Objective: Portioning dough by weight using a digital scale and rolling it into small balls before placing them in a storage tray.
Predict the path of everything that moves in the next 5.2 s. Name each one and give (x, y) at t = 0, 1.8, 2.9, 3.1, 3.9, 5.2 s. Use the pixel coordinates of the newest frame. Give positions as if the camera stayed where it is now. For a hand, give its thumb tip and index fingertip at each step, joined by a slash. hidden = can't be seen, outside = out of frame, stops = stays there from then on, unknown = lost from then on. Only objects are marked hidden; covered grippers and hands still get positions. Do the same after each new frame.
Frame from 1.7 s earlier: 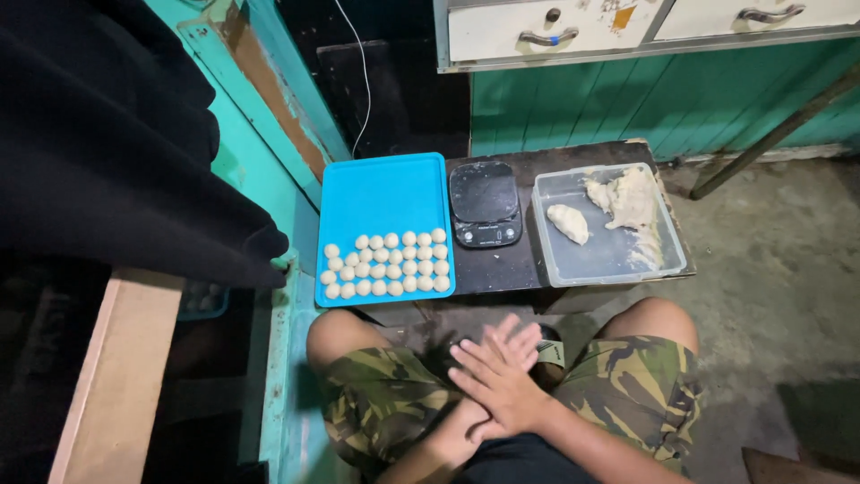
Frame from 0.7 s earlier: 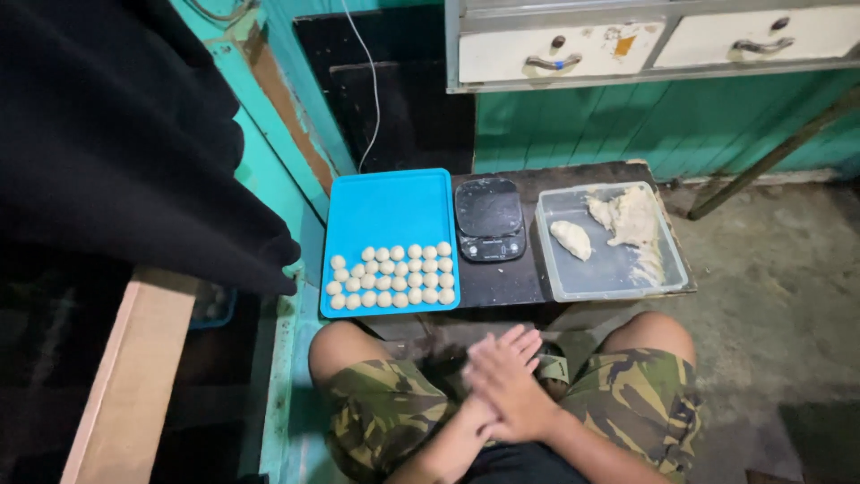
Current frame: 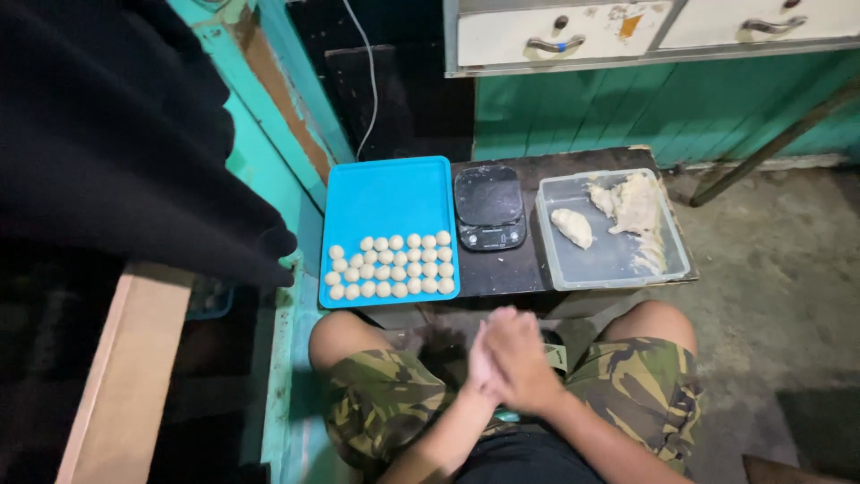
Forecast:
small dough ball: hidden (503, 352) hidden hidden (357, 245) (354, 242)
left hand: (489, 335)/(518, 315) (497, 338)/(506, 315) (465, 405)/(456, 348) (471, 400)/(463, 340) (345, 232)/(367, 242) (530, 263)/(528, 234)
right hand: (492, 361)/(495, 319) (499, 357)/(492, 313) (484, 379)/(482, 322) (483, 395)/(475, 338) (539, 336)/(546, 299) (588, 265)/(604, 247)

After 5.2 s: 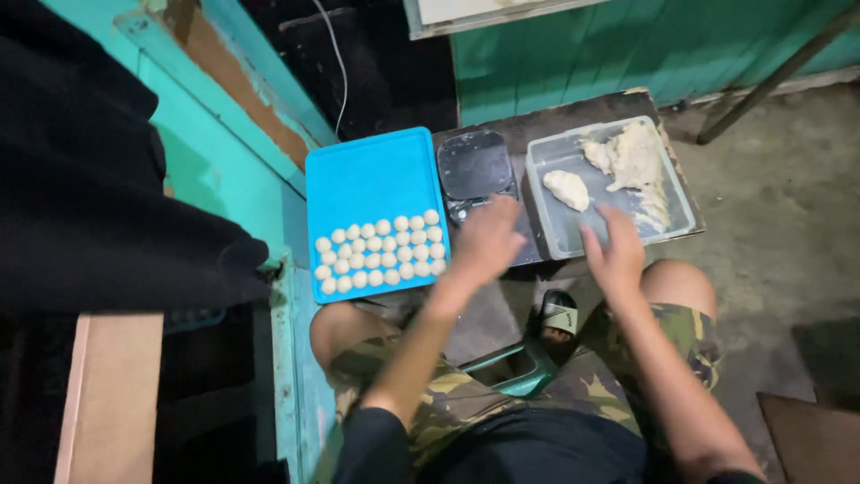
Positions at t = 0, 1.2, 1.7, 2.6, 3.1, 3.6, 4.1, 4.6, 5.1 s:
oblong dough lump: (567, 190) (532, 256) (504, 263) (495, 274) (492, 289) (512, 291) (510, 288) (517, 291) (500, 292)
small dough portion: hidden hidden hidden hidden (537, 233) (468, 160) stops
left hand: (520, 234)/(515, 204) (558, 233)/(551, 237) (487, 211)/(491, 230) (506, 253)/(500, 261) (507, 270)/(500, 283) (532, 284)/(526, 289) (501, 271)/(522, 275) (517, 283)/(525, 284) (518, 282)/(508, 285)
right hand: (582, 230)/(597, 210) (524, 278)/(527, 241) (510, 288)/(516, 265) (511, 306)/(507, 300) (550, 226)/(535, 225) (481, 159)/(477, 157) (518, 227)/(516, 217) (522, 315)/(528, 303) (516, 323)/(521, 329)

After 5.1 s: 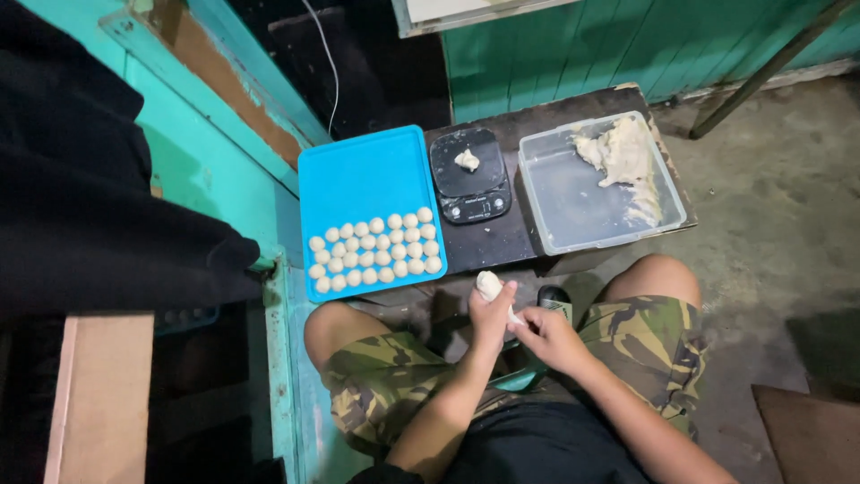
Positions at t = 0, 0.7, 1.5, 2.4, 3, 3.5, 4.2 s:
oblong dough lump: (494, 293) (493, 285) (506, 291) (525, 290) (556, 195) stops
left hand: (513, 283)/(503, 287) (509, 274)/(501, 280) (517, 277)/(509, 285) (526, 296)/(509, 267) (533, 309)/(526, 283) (527, 299)/(527, 314) (462, 290)/(499, 269)
right hand: (511, 325)/(516, 331) (526, 224)/(516, 220) (473, 159)/(492, 175) (531, 301)/(536, 282) (561, 217)/(568, 214) (468, 172)/(461, 153) (469, 338)/(472, 295)

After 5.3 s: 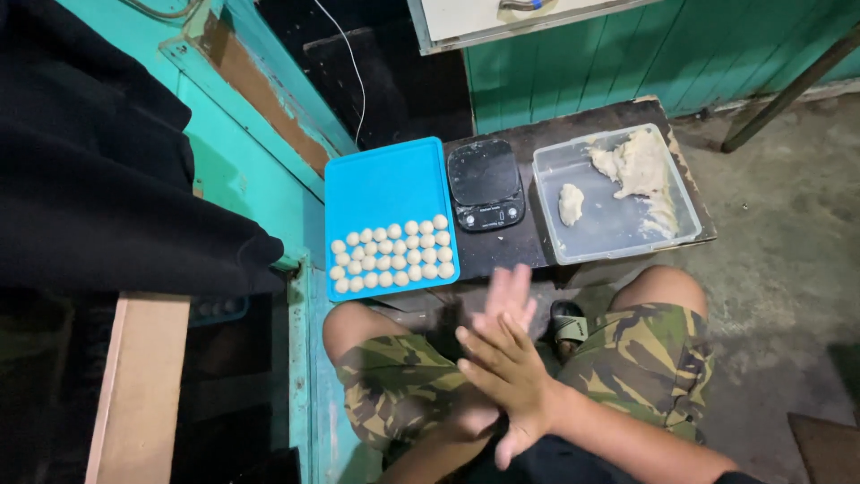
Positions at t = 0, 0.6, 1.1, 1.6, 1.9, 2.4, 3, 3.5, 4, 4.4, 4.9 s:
small dough portion: hidden hidden hidden hidden hidden hidden (490, 335) (439, 292) (433, 206) stops
left hand: (464, 408)/(462, 314) (469, 363)/(498, 326) (475, 339)/(484, 292) (477, 324)/(502, 289) (481, 314)/(510, 299) (487, 335)/(510, 309) (479, 308)/(497, 308) (432, 265)/(437, 271) (428, 191)/(436, 188) (438, 215)/(445, 202) (617, 269)/(607, 253)
right hand: (501, 458)/(465, 352) (513, 406)/(494, 316) (492, 392)/(473, 304) (496, 361)/(478, 310) (467, 370)/(470, 348) (473, 365)/(455, 334) (473, 363)/(458, 307) (541, 328)/(534, 293) (533, 325)/(530, 307) (533, 322)/(530, 305) (626, 191)/(617, 169)

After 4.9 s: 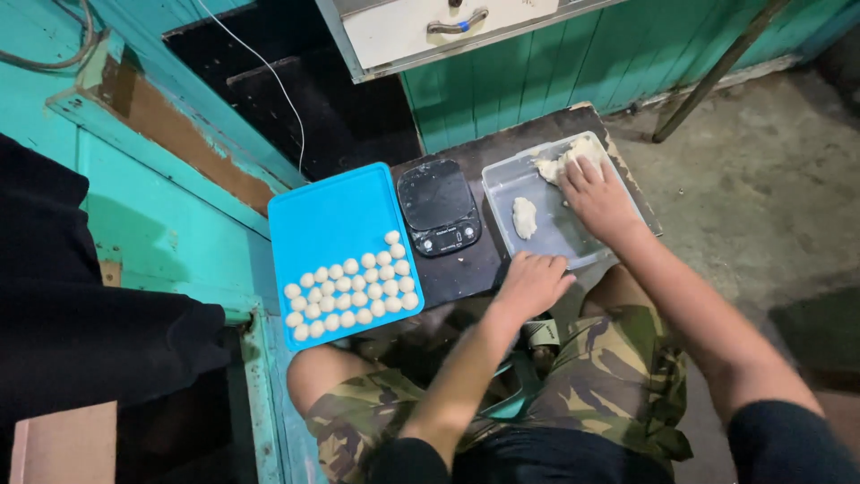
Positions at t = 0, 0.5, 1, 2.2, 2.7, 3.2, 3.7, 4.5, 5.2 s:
large ragged dough mass: (582, 164) (585, 165) (586, 170) (585, 168) (592, 181) (584, 171) (594, 176) (592, 179) (574, 175)
right hand: (574, 199)/(563, 179) (561, 193)/(564, 194) (568, 213)/(566, 205) (568, 187)/(572, 177) (600, 242)/(580, 223) (574, 200)/(565, 175) (571, 212)/(566, 199) (599, 198)/(604, 193) (574, 210)/(568, 189)

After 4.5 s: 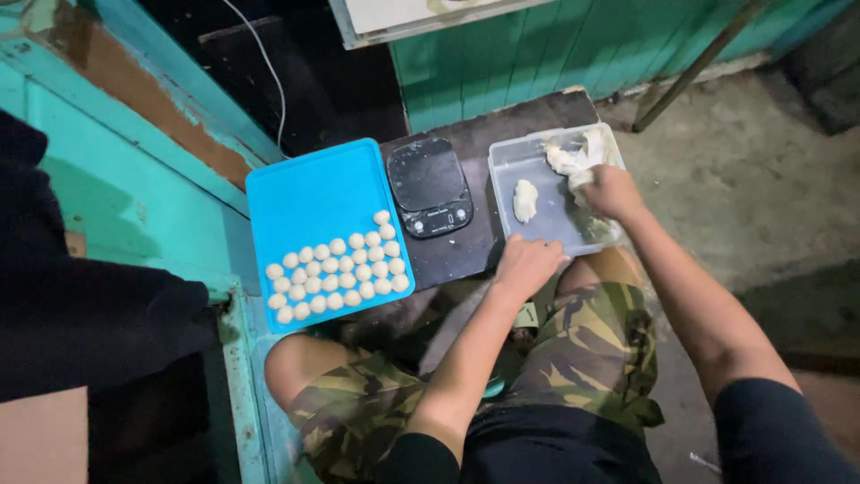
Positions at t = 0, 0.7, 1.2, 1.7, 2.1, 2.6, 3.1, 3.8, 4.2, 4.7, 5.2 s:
large ragged dough mass: (582, 164) (570, 160) (563, 155) (571, 161) (572, 150) (567, 161) (574, 168) (575, 159) (568, 166) (575, 158) (556, 170)
left hand: (567, 254)/(549, 257) (565, 251)/(548, 253) (567, 249)/(550, 251) (566, 249)/(550, 252) (564, 251)/(549, 252) (564, 252)/(547, 253) (563, 255)/(547, 257) (563, 255)/(550, 255) (563, 254)/(548, 255) (550, 256)/(542, 267) (564, 250)/(550, 252)
right hand: (587, 184)/(592, 178) (568, 194)/(563, 172) (564, 164)/(569, 157) (566, 186)/(565, 181) (582, 153)/(586, 150) (588, 156)/(577, 133) (534, 211)/(547, 196) (551, 208)/(543, 186) (580, 168)/(589, 146) (521, 209)/(512, 189) (554, 156)/(549, 140)

